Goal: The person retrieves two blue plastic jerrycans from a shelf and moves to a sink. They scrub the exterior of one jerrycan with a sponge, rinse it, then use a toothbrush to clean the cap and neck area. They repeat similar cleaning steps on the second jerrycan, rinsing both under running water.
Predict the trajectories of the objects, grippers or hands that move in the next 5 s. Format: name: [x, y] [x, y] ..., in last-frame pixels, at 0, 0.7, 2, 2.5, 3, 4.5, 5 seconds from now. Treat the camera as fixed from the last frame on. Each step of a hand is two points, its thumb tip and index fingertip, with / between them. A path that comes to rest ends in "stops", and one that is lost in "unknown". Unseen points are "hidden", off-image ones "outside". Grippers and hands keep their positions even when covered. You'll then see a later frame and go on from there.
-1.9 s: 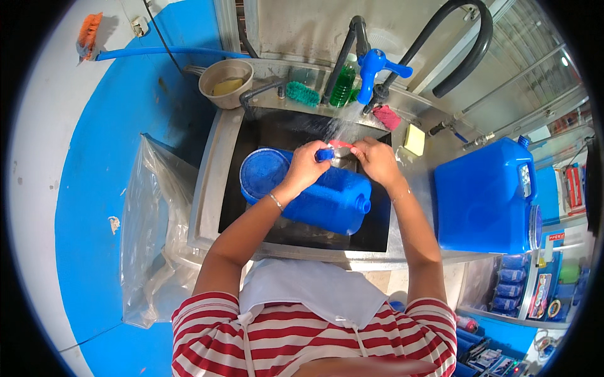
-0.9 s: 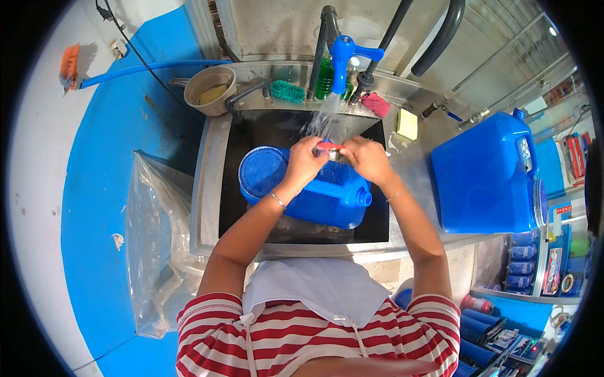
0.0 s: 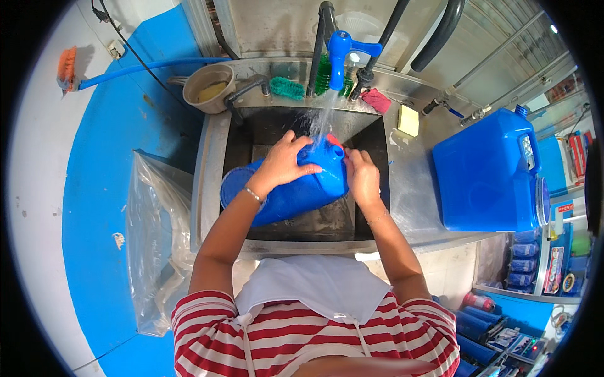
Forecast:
red and white toothbrush: [347, 154] [326, 160] [333, 131] [337, 127] [361, 150] [405, 182] [405, 182]
small blue screw cap: hidden hidden hidden hidden hidden [310, 144] [332, 153]
large round blue lid: [239, 188] [234, 201] [230, 187] [232, 188] [240, 186] [230, 182] [237, 173]
left hand: [317, 169]/[308, 142] [304, 171]/[285, 141] [304, 178]/[296, 140] [304, 168]/[293, 137] [319, 172]/[309, 137] [285, 143]/[281, 146] [309, 167]/[299, 161]
right hand: [347, 162]/[349, 154] [330, 164]/[333, 163] [342, 138]/[338, 135] [344, 127]/[341, 123] [362, 151]/[362, 148] [321, 150]/[308, 134] [326, 160]/[337, 150]

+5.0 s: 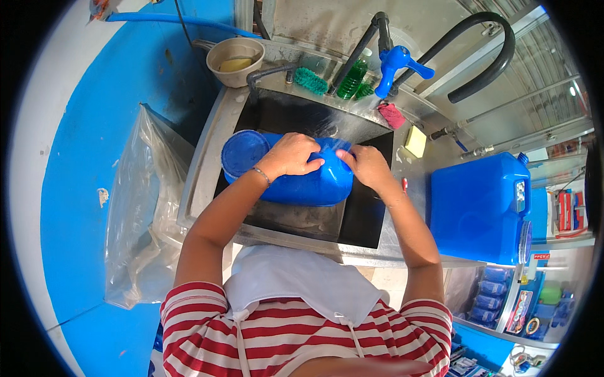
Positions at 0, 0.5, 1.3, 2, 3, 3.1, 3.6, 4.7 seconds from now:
blue plastic jerrycan: [291, 176] [301, 176] [309, 175] [311, 178] [334, 184] [335, 184] [326, 188] [270, 168]
small blue screw cap: [346, 154] [364, 168] [369, 179] hidden hidden hidden hidden hidden
large round blue lid: [245, 153] [260, 147] [275, 135] [321, 121] [384, 188] [384, 190] [368, 205] [301, 151]
clear and white plastic seal strip: hidden hidden hidden hidden [370, 197] [373, 199] [353, 227] [295, 170]
left hand: [320, 163]/[311, 155] [337, 167]/[327, 159] [347, 172]/[335, 164] [322, 183]/[322, 157] [346, 184]/[347, 170] [349, 188]/[350, 174] [326, 195]/[329, 179] [288, 162]/[286, 141]
right hand: [338, 160]/[350, 153] [361, 166]/[365, 162] [365, 182]/[371, 178] [300, 132]/[321, 99] [366, 167]/[368, 170] [366, 178]/[371, 171] [369, 231]/[347, 215] [319, 144]/[313, 143]

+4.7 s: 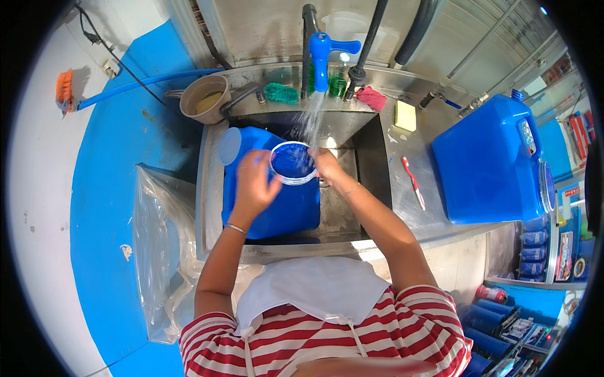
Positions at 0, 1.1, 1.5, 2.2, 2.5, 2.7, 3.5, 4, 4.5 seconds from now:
large round blue lid: [293, 162] [324, 180] [324, 175] [322, 178] [332, 206] [320, 191] [309, 188] [313, 187] [320, 148]
black-handled scissors: hidden hidden [337, 168] [315, 189] [332, 161] [383, 154] [398, 179] stops
clear and white plastic seal strip: [293, 182] [327, 156] [309, 175] [306, 181] [321, 181] [313, 171] [306, 167] [313, 168] [320, 192]
left hand: [277, 178]/[269, 159] [308, 157]/[312, 158] [304, 153]/[313, 152] [296, 161]/[302, 157] [319, 176]/[321, 173] [317, 170]/[310, 165] [308, 174]/[306, 158] [316, 177]/[314, 157] [302, 162]/[302, 136]
right hand: [307, 150]/[303, 151] [404, 108]/[408, 103] [339, 184]/[338, 159] [312, 198]/[318, 174] [331, 166]/[338, 160] [377, 162]/[384, 155] [316, 166]/[318, 165] [327, 168]/[328, 166] [347, 204]/[349, 204]

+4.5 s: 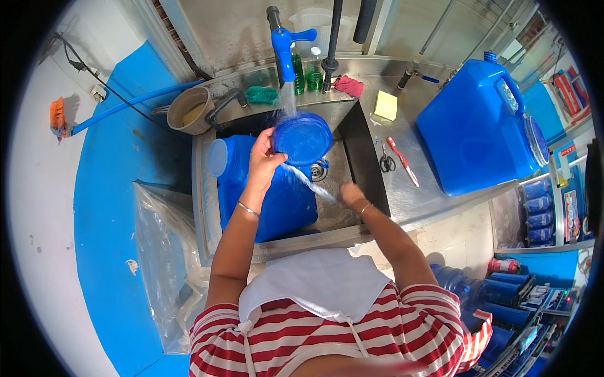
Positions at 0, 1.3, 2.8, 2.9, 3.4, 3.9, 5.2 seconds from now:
red and white toothbrush: [403, 160] [314, 129] [308, 143] [305, 146] [317, 137] [321, 124] [316, 119]
large round blue lid: [302, 139] [294, 139] [268, 116] [272, 118] [296, 143] [296, 149] [301, 145]
left hand: [287, 155]/[284, 130] [293, 153]/[288, 144] [252, 120]/[262, 112] [258, 120]/[269, 112] [276, 127]/[289, 131] [279, 125]/[299, 137] [276, 137]/[281, 133]
right hand: [342, 194]/[344, 193] [315, 133]/[319, 130] [308, 142]/[313, 151] [308, 144]/[314, 148] [319, 140]/[328, 140] [317, 129]/[326, 126] [320, 116]/[329, 118]

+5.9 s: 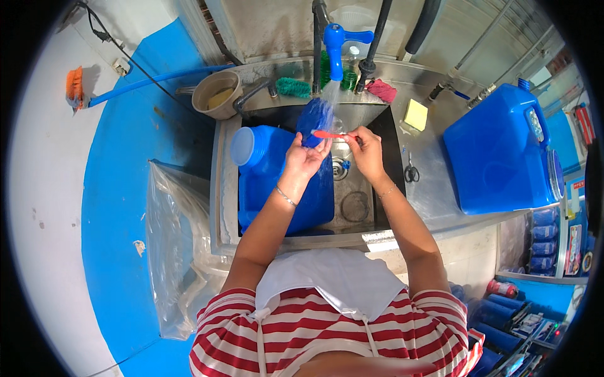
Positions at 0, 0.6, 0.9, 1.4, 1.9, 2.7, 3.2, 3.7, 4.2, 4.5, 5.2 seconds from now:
blue plastic jerrycan: [283, 181] [283, 181] [283, 181] [283, 181] [283, 181] [283, 181] [290, 177] [308, 169] [305, 168] [307, 171] [324, 167]
red and white toothbrush: [346, 137] [345, 140] [350, 137] [351, 139] [358, 147] [417, 161] stops
large round blue lid: [314, 122] [317, 122] [318, 124] [313, 132] [341, 164] [329, 149] [436, 136] [444, 138] [444, 138] [444, 138] hidden
translucent white inner lid: [242, 146] [242, 146] [242, 146] [242, 146] [242, 146] [242, 146] [255, 133] [325, 124] [318, 115] [326, 119] [445, 140]
left hand: [295, 132]/[314, 129] [297, 128]/[313, 134] [298, 131]/[309, 135] [295, 137]/[306, 134] [326, 154]/[330, 148] [316, 168]/[322, 156] [262, 169]/[248, 164] [309, 161]/[299, 149] [302, 152]/[294, 141] [306, 157]/[298, 144] [327, 165]/[318, 153]
right hand: [351, 132]/[356, 135] [346, 140]/[353, 139] [349, 138]/[357, 138] [347, 136]/[350, 142] [359, 146]/[364, 152] [331, 171]/[332, 155] [426, 144]/[434, 143] [410, 151]/[417, 142] [302, 142]/[308, 128] [305, 132]/[313, 128] [424, 152]/[430, 149]

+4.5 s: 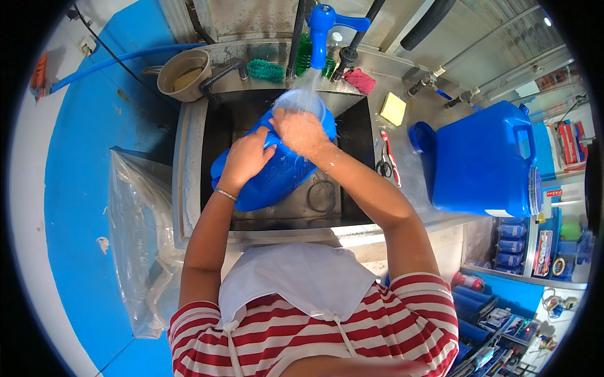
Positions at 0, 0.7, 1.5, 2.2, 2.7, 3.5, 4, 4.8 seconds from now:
blue plastic jerrycan: [274, 160] [292, 157] [286, 152] [272, 161] [291, 158] [300, 162] [290, 158] [292, 152]
red and white toothbrush: [391, 157] [391, 157] [321, 146] [339, 128] [350, 126] [368, 123] [324, 114] [342, 109]
small blue screw cap: hidden [229, 175] [218, 173] [208, 172] hidden hidden [227, 146] [234, 163]
translucent white inner lid: [299, 107] [421, 138] stops
left hand: [274, 147]/[267, 132] [296, 156]/[288, 143] [299, 143]/[287, 134] [271, 156]/[264, 145] [300, 155]/[288, 157] [318, 165]/[306, 168] [299, 157]/[283, 143] [303, 142]/[286, 135]
right hand: [274, 120]/[284, 116] [398, 147]/[404, 143] [326, 155]/[322, 144] [338, 131]/[337, 129] [335, 94]/[334, 93] [355, 109]/[358, 103] [321, 122]/[321, 118] [333, 116]/[342, 112]

